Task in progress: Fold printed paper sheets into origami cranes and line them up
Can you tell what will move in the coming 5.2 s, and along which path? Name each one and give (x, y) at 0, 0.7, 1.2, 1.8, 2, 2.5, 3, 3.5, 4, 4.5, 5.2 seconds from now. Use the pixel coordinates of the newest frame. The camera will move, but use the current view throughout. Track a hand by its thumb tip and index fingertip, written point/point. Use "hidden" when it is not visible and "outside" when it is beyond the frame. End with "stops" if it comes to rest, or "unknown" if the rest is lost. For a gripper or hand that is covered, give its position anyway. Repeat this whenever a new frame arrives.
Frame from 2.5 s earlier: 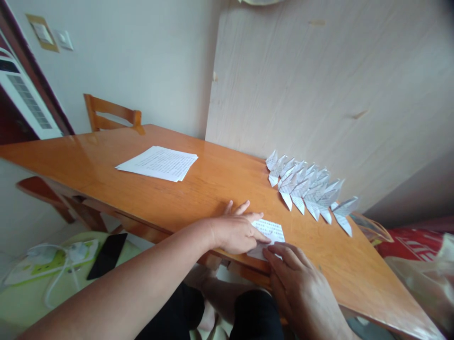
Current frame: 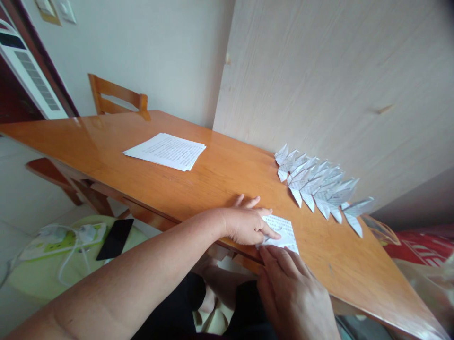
left hand: (265, 239)/(280, 239) (264, 240)/(281, 239) (264, 239)/(280, 240) (262, 238)/(280, 239) (271, 247)/(280, 240) (267, 250)/(279, 240) (267, 250)/(279, 241) (259, 245)/(275, 240) stops
right hand: (266, 271)/(259, 249) (264, 274)/(257, 251) (260, 278)/(255, 250) (276, 289)/(265, 270) (290, 275)/(283, 267) (287, 227)/(294, 236) (287, 237)/(289, 242) (279, 242)/(285, 248) (273, 247)/(280, 248) (283, 245)/(288, 242) (296, 244)/(295, 238)

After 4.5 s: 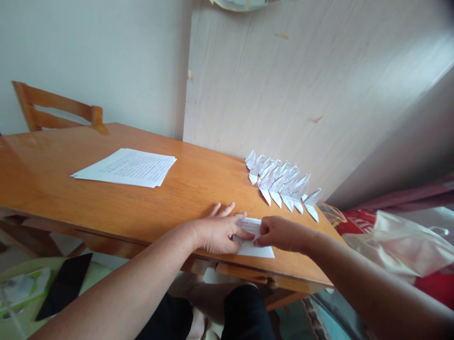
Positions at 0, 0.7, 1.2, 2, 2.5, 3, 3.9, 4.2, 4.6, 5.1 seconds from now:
left hand: (238, 249)/(255, 240) (238, 249)/(255, 240) (237, 249)/(254, 240) (232, 248)/(252, 241) (237, 234)/(249, 237) (239, 238)/(244, 236) (228, 263)/(243, 241) (230, 258)/(244, 241) (226, 255)/(242, 243) (236, 246)/(242, 247)
right hand: (259, 245)/(263, 240) (269, 241)/(268, 236) (273, 240)/(268, 236) (260, 234)/(253, 230) (261, 235)/(254, 229) (275, 227)/(267, 220) (266, 263)/(259, 240) stops

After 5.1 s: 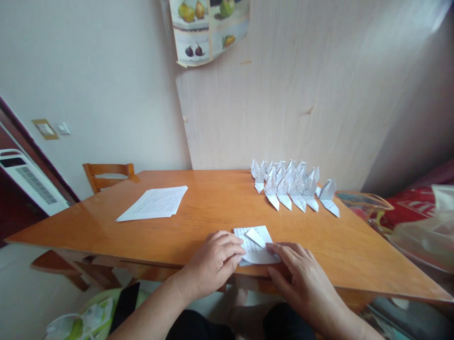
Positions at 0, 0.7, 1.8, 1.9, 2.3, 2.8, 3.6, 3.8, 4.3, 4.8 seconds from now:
left hand: (239, 257)/(247, 257) (243, 255)/(256, 245) (257, 247)/(255, 249) (257, 247)/(254, 248) (257, 248)/(258, 242) (255, 248)/(260, 238) (256, 249)/(259, 236) (253, 248)/(257, 233) (247, 246)/(253, 227) (249, 247)/(252, 224)
right hand: (276, 270)/(267, 250) (272, 268)/(268, 250) (284, 264)/(272, 252) (285, 263)/(272, 249) (281, 248)/(274, 241) (277, 251)/(278, 253) (277, 256)/(280, 260) stops

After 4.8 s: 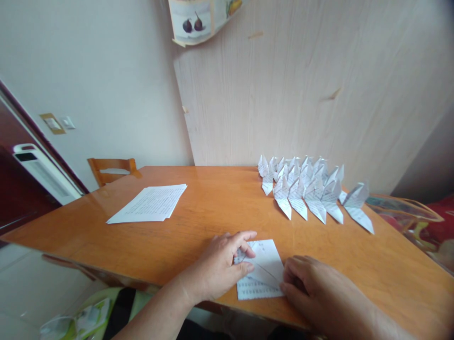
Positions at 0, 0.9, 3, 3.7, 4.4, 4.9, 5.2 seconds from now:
left hand: (251, 269)/(257, 238) (250, 266)/(260, 242) (243, 264)/(255, 273) (248, 272)/(256, 271) (245, 269)/(259, 267) stops

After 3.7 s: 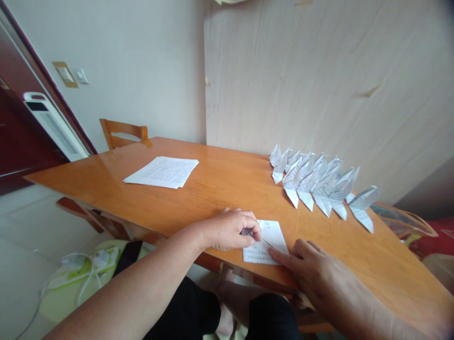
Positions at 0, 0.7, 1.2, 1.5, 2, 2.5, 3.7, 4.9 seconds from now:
left hand: (252, 242)/(259, 243) (250, 239)/(262, 240) (250, 240)/(263, 241) (249, 239)/(263, 242) (251, 240)/(263, 243) (250, 239)/(263, 242) (247, 238)/(263, 241) (246, 234)/(262, 229)
right hand: (294, 272)/(269, 253) (295, 274)/(270, 254) (308, 285)/(280, 264) (314, 276)/(294, 264) (273, 262)/(256, 251) (283, 273)/(270, 264) (318, 292)/(305, 290) (283, 291)/(285, 271)

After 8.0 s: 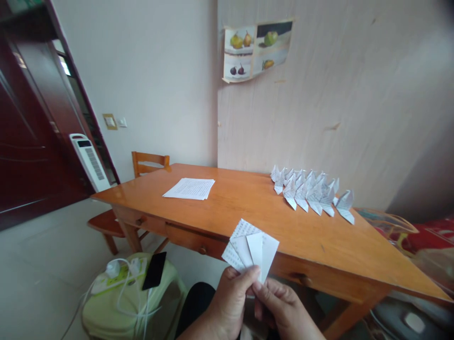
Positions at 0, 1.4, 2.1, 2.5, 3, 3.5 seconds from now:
partly folded printed paper sheet: (250, 250) (239, 252) (246, 256) (245, 258) (249, 266) (263, 287)
left hand: (261, 267)/(262, 290) (241, 253)/(245, 244) (251, 265)/(255, 270) (247, 262)/(252, 262) (252, 270)/(256, 260) (270, 294)/(275, 281)
right hand: (258, 282)/(259, 313) (249, 300)/(250, 315) (251, 291)/(250, 312) (248, 297)/(246, 317) (281, 263)/(275, 266) (266, 272)/(261, 274)

